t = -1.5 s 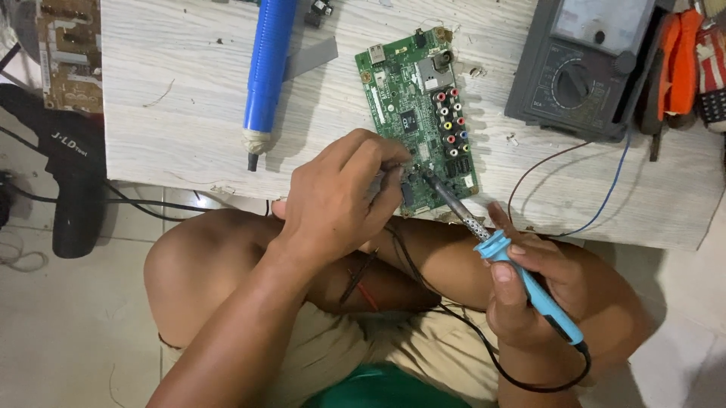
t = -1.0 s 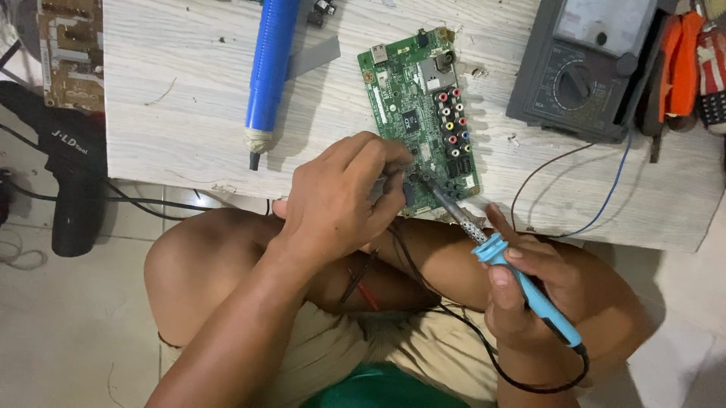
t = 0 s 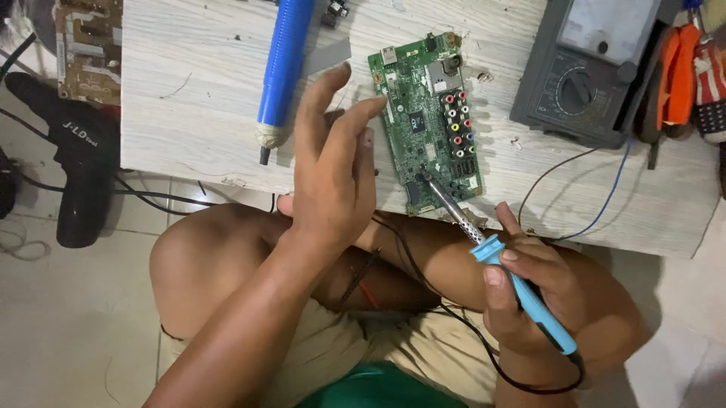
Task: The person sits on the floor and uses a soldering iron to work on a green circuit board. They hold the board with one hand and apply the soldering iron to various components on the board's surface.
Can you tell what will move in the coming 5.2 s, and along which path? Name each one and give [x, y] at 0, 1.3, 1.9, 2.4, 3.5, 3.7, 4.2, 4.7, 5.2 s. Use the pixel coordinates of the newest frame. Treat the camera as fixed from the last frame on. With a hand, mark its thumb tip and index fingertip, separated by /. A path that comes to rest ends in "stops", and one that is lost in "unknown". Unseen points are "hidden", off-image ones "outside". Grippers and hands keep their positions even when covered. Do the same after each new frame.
left hand: [356, 129]/[377, 98] [423, 197]/[403, 123] [419, 200]/[404, 126] [419, 198]/[404, 126] [417, 202]/[403, 127] [417, 202]/[401, 124] [418, 200]/[400, 130] stops
right hand: [496, 273]/[504, 257] [507, 267]/[515, 256] [510, 265]/[514, 255] [508, 264]/[510, 252] [502, 270]/[508, 254] [504, 270]/[512, 257] [506, 269]/[513, 257] [506, 274]/[514, 263] [496, 270]/[502, 260]

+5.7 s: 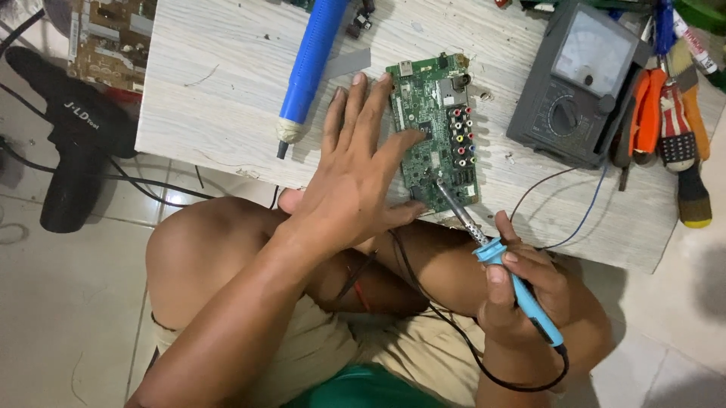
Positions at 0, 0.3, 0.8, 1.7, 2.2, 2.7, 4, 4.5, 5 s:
light blue soldering iron: [498, 260] [498, 258] [498, 256] [508, 261] [506, 260] [525, 258] [611, 333] [594, 324] [603, 330]
left hand: [425, 204]/[420, 134] [428, 202]/[418, 134] [426, 203]/[417, 135] [428, 201]/[419, 138] [425, 203]/[418, 139] [425, 204]/[419, 142] [362, 179]/[373, 178] [348, 181]/[351, 171] [428, 205]/[431, 200]
right hand: [502, 271]/[508, 260] [500, 269]/[509, 259] [503, 268]/[507, 257] [513, 276]/[521, 264] [510, 274]/[522, 262] [539, 272]/[545, 260] [609, 341]/[617, 331] [608, 342]/[581, 297] [601, 336]/[608, 324]

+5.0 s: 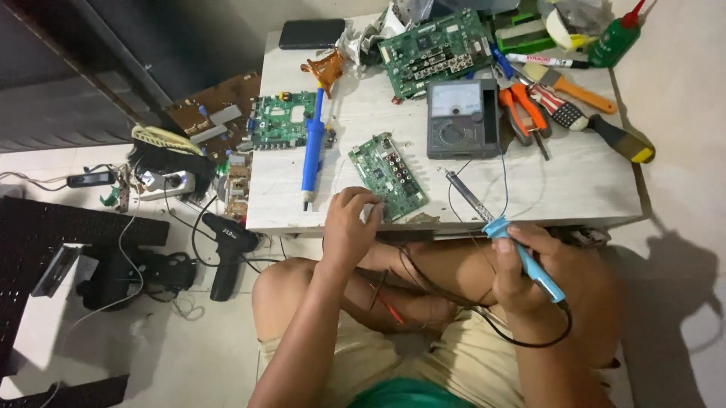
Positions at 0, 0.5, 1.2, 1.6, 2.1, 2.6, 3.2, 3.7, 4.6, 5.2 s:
light blue soldering iron: [503, 233] [509, 226] [512, 224] [516, 222] [473, 221] [472, 221] [457, 220] [454, 222] [464, 207] [426, 212]
left hand: [378, 202]/[376, 198] [389, 192]/[386, 185] [344, 145]/[343, 144] [322, 130]/[325, 131] [360, 204]/[356, 197] [356, 204]/[355, 201] [356, 203]/[355, 200] [361, 204]/[358, 202] [354, 182]/[351, 184] [292, 195]/[292, 189]
right hand: [500, 236]/[507, 229] [508, 227]/[512, 223] [508, 224]/[508, 224] [522, 230]/[528, 222] [480, 222]/[479, 214] [479, 224]/[483, 212] [462, 221]/[466, 220] [455, 221]/[465, 214] [475, 209]/[476, 212] [445, 209]/[450, 208]

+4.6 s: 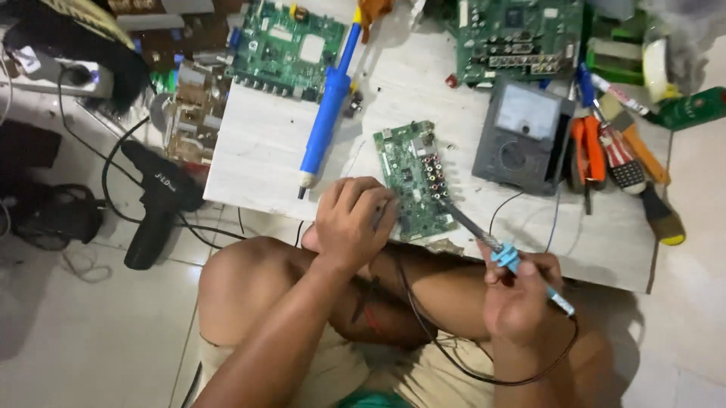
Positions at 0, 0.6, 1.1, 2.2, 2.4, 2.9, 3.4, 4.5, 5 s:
light blue soldering iron: [507, 258] [525, 308] [493, 241] [470, 273] [467, 267] [455, 277] [446, 280] [438, 290] [520, 301]
left hand: [392, 196]/[387, 197] [308, 197]/[307, 186] [323, 199]/[323, 187] [355, 207]/[369, 171] [344, 211]/[359, 189] [344, 213]/[364, 197] [367, 215]/[344, 215] [337, 210]/[365, 205] [373, 214]/[345, 224]
right hand: [523, 267]/[520, 269] [558, 317]/[575, 326] [514, 257]/[505, 261] [480, 289]/[482, 274] [472, 288]/[481, 270] [451, 300]/[462, 284] [439, 299]/[447, 290] [438, 306]/[435, 306] [527, 316]/[534, 300]

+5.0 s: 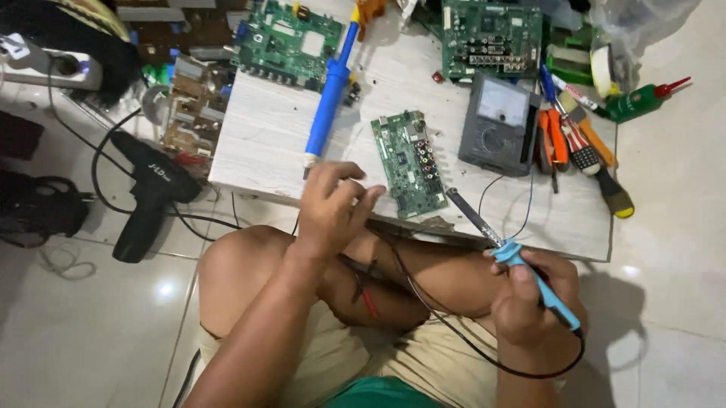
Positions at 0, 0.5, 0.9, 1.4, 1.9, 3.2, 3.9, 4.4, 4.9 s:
light blue soldering iron: [512, 256] [483, 234] [473, 237] [469, 235] [468, 234] [469, 234] [468, 232] [475, 236] [466, 231]
left hand: [381, 184]/[355, 194] [382, 162]/[383, 155] [367, 154]/[379, 148] stops
right hand: [519, 267]/[523, 254] [484, 238]/[490, 235] [476, 238]/[481, 234] [470, 238]/[475, 235] [468, 237]/[473, 233] [468, 236]/[474, 232] [470, 231]/[474, 228] [476, 239]/[483, 234] [467, 234]/[472, 229]

